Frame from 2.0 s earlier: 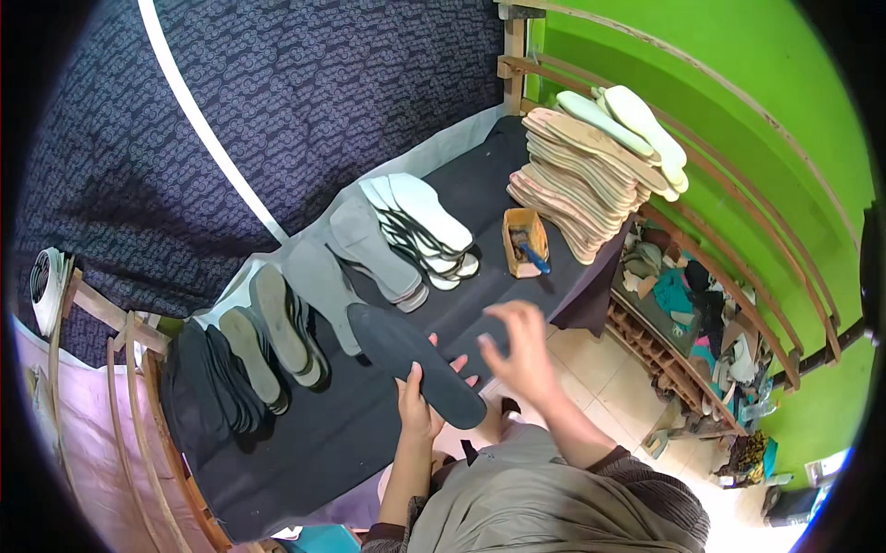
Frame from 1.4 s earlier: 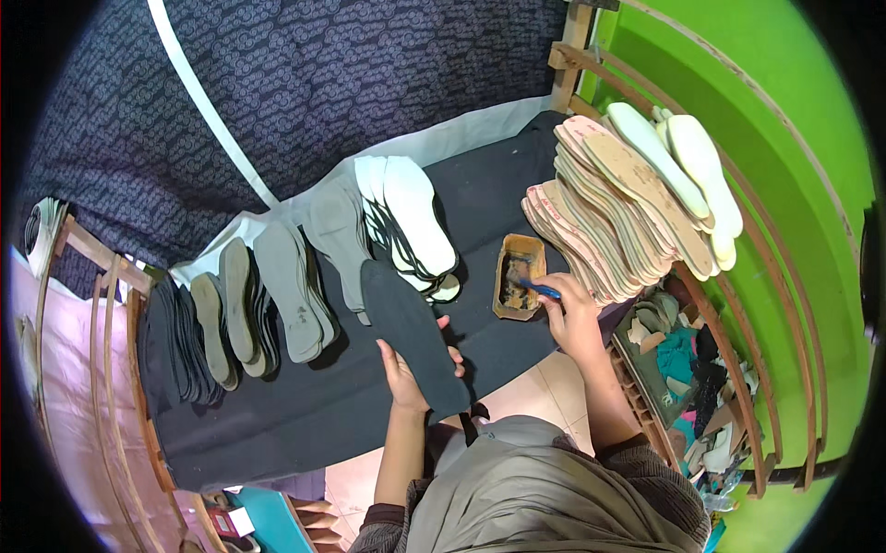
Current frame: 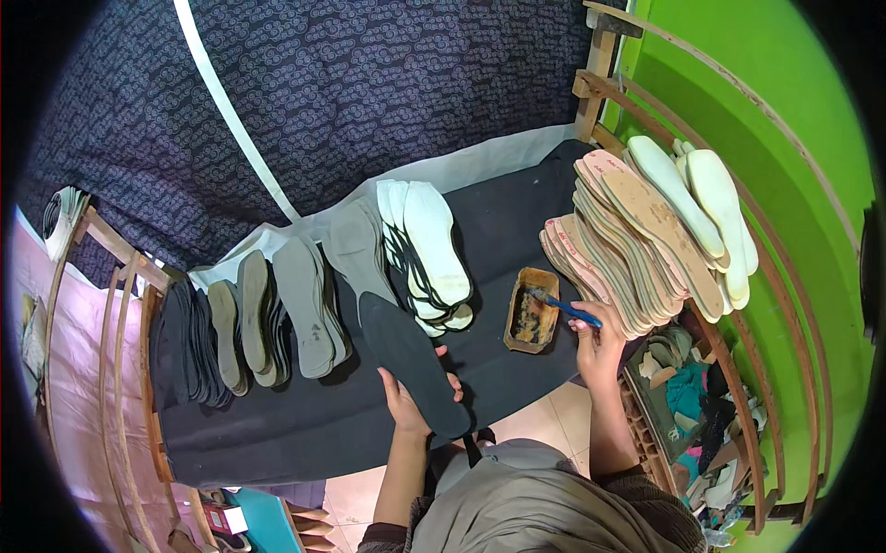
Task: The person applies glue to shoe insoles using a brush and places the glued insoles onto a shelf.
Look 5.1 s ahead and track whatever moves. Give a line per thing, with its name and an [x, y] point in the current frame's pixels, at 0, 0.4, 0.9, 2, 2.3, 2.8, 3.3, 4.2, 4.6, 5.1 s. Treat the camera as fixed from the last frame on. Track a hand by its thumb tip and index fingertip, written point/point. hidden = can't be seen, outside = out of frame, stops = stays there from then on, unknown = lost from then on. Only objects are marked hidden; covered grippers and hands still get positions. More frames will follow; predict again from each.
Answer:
black insole: [413, 362] [413, 361] [412, 362] [417, 362] [416, 361] [419, 360] [413, 361] [406, 361] [402, 361] [376, 375]
blue-handled glue brush: [566, 308] [565, 307] [571, 307] [442, 388] [452, 402] [442, 414] [440, 400] [448, 425] [463, 432] [441, 452]
left hand: [374, 368]/[440, 348] [375, 367]/[441, 348] [375, 368]/[435, 347] [383, 368]/[433, 343] [381, 367]/[436, 343] [383, 365]/[438, 342] [378, 365]/[428, 340] [374, 368]/[433, 345] [368, 370]/[421, 341] [340, 385]/[390, 349]
right hand: [581, 316]/[580, 305] [578, 315]/[577, 304] [584, 317]/[585, 307] [469, 409]/[454, 401] [473, 420]/[459, 406] [472, 423]/[453, 421] [468, 413]/[450, 407] [479, 439]/[459, 438] [486, 438]/[469, 434] [474, 450]/[451, 449]

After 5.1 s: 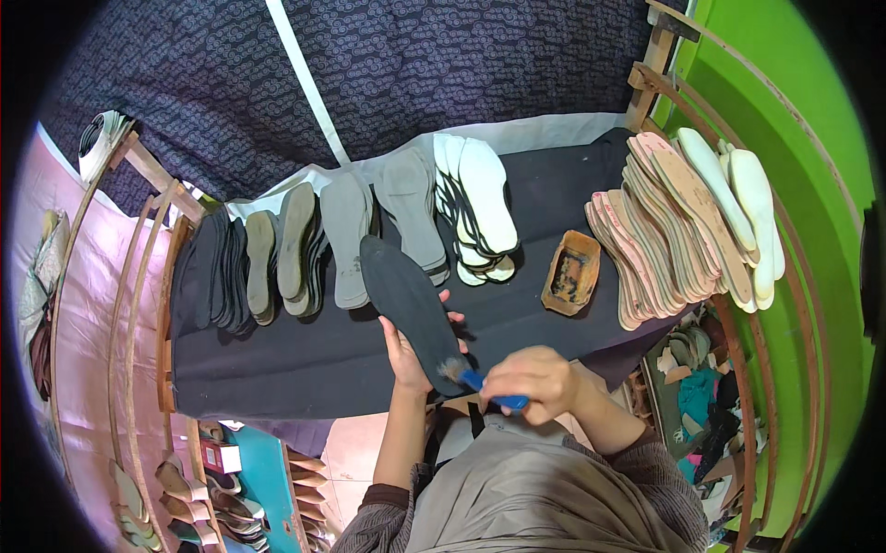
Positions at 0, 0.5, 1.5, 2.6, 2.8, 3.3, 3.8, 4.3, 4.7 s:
black insole: [414, 312] [375, 321] [331, 328] [332, 333] [334, 332] [332, 338] [328, 340] [306, 331] [293, 329]
blue-handled glue brush: [480, 384] [400, 353] [313, 354] [323, 330] [322, 361] [321, 359] [308, 347] [321, 399] [328, 431]
left hand: [376, 318]/[432, 289] [338, 327]/[399, 307] [298, 331]/[347, 314] [299, 330]/[351, 328] [302, 328]/[347, 313] [302, 337]/[353, 327] [297, 339]/[340, 323] [277, 334]/[323, 311] [265, 329]/[301, 305]
right hand: [505, 396]/[485, 388] [426, 371]/[410, 358] [335, 388]/[314, 373] [345, 375]/[319, 357] [342, 396]/[321, 381] [338, 396]/[318, 383] [327, 395]/[307, 379] [353, 430]/[320, 417] [360, 446]/[325, 437]

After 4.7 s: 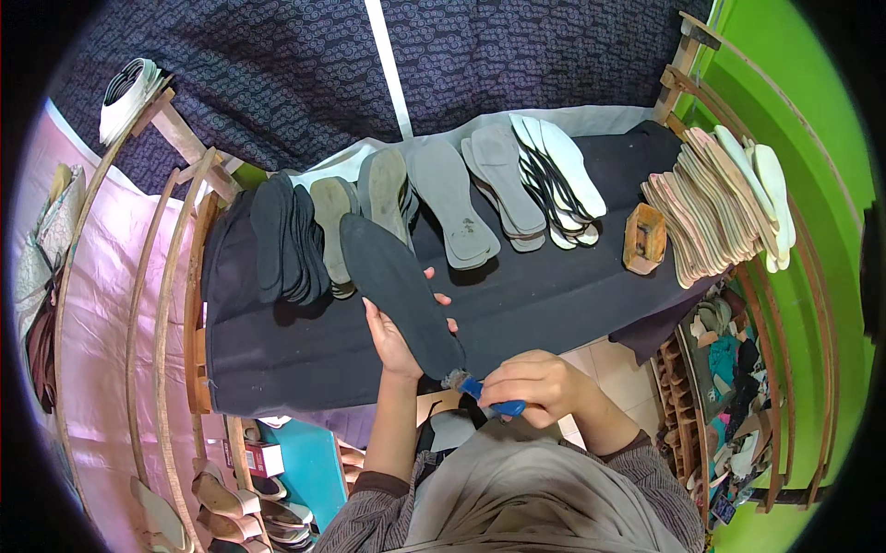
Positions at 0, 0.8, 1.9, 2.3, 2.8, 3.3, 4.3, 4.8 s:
black insole: [401, 294] [397, 291] [457, 315] [450, 311] [418, 304] [396, 302] [507, 286] [393, 355]
blue-handled glue brush: [482, 393] [477, 370] [485, 254] [486, 265] [459, 352] [449, 368] [641, 247] [641, 247]
left hand: [364, 297]/[412, 267] [363, 296]/[411, 264] [422, 312]/[486, 321] [416, 309]/[479, 315] [385, 306]/[432, 285] [361, 305]/[411, 277] [471, 284]/[525, 268] [371, 387]/[395, 324]
right hand: [515, 402]/[487, 398] [511, 386]/[485, 378] [520, 272]/[498, 257] [516, 288]/[495, 272] [491, 362]/[462, 350] [486, 386]/[461, 382] [664, 271]/[661, 237] [471, 409]/[446, 331]

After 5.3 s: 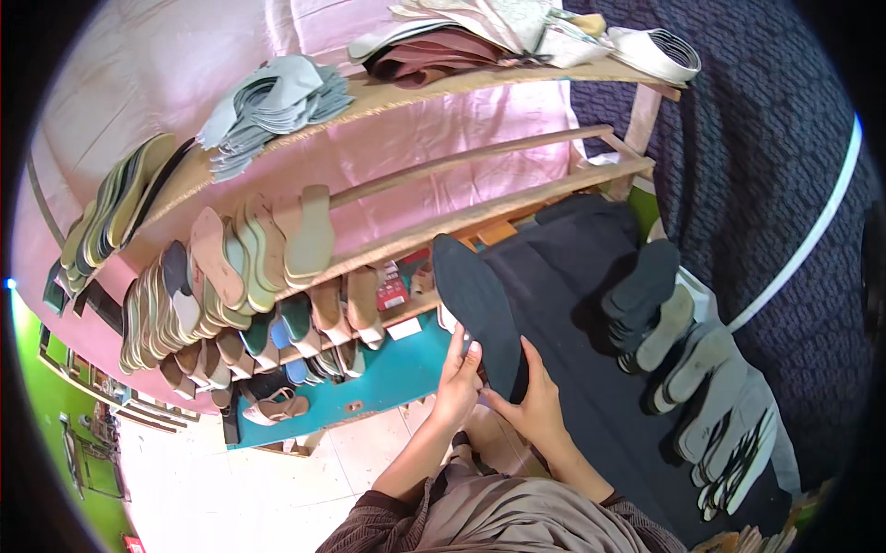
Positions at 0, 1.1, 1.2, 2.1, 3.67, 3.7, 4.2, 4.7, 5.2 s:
black insole: [482, 315] [377, 211] [379, 214] [376, 211] [369, 208] stops
left hand: [469, 343]/[454, 321] [376, 224]/[362, 212] [375, 222]/[361, 211] [372, 213]/[350, 205] [614, 400]/[605, 400] [625, 411]/[615, 412] [662, 531]/[666, 527] [657, 546]/[662, 543] [673, 523]/[672, 518]
right hand: [486, 395]/[524, 339] [381, 256]/[403, 222] [384, 262]/[400, 220] [382, 256]/[399, 223] [635, 415]/[636, 429] [646, 429]/[645, 443] [682, 550]/[692, 552] outside/[710, 548] [689, 549]/[707, 547]

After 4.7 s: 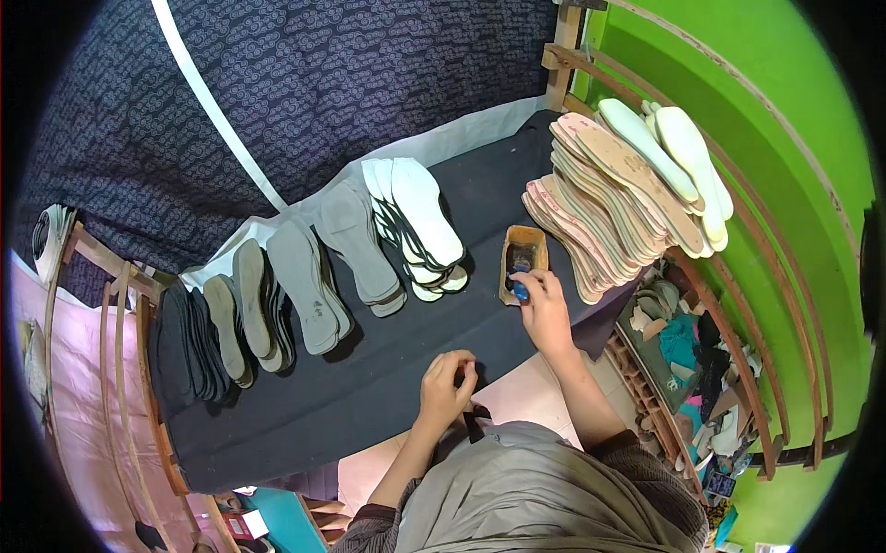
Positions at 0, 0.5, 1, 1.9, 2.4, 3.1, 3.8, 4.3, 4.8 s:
black insole: [174, 346] [174, 346] [174, 346] [190, 337] [277, 379] [417, 338] [414, 341] stops
blue-handled glue brush: [521, 281] [516, 284] [516, 284] [516, 284] [516, 284] [537, 276] [416, 307] [405, 307] [416, 362]
left hand: [472, 366]/[469, 360] [441, 347]/[431, 349] [202, 378]/[186, 377] [199, 398]/[181, 382] [253, 376]/[292, 354] [377, 334]/[425, 309] [374, 345]/[427, 323] [377, 346]/[429, 325] [379, 348]/[409, 326]
right hand: [521, 301]/[516, 278] [494, 323]/[498, 300] [307, 390]/[291, 380] [201, 354]/[203, 352] [344, 381]/[348, 361] [543, 281]/[543, 267] [447, 339]/[432, 328] [436, 332]/[422, 324] [449, 366]/[426, 363]

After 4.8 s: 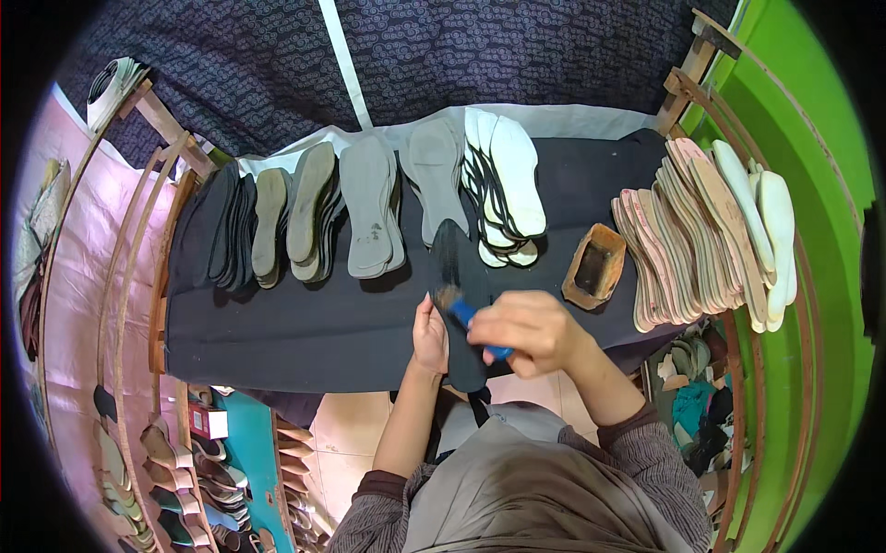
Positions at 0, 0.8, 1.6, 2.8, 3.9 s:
black insole: [458, 304] [453, 301] [449, 301] [440, 297] [440, 297]
blue-handled glue brush: [471, 321] [463, 323] [475, 324] [469, 342] [465, 313]
left hand: [423, 295]/[463, 283] [418, 300]/[453, 288] [418, 291]/[459, 274] [410, 291]/[450, 264] [410, 287]/[447, 260]
right hand: [499, 338]/[481, 325] [484, 338]/[471, 328] [500, 352]/[485, 344] [493, 371]/[478, 361] [489, 358]/[477, 347]

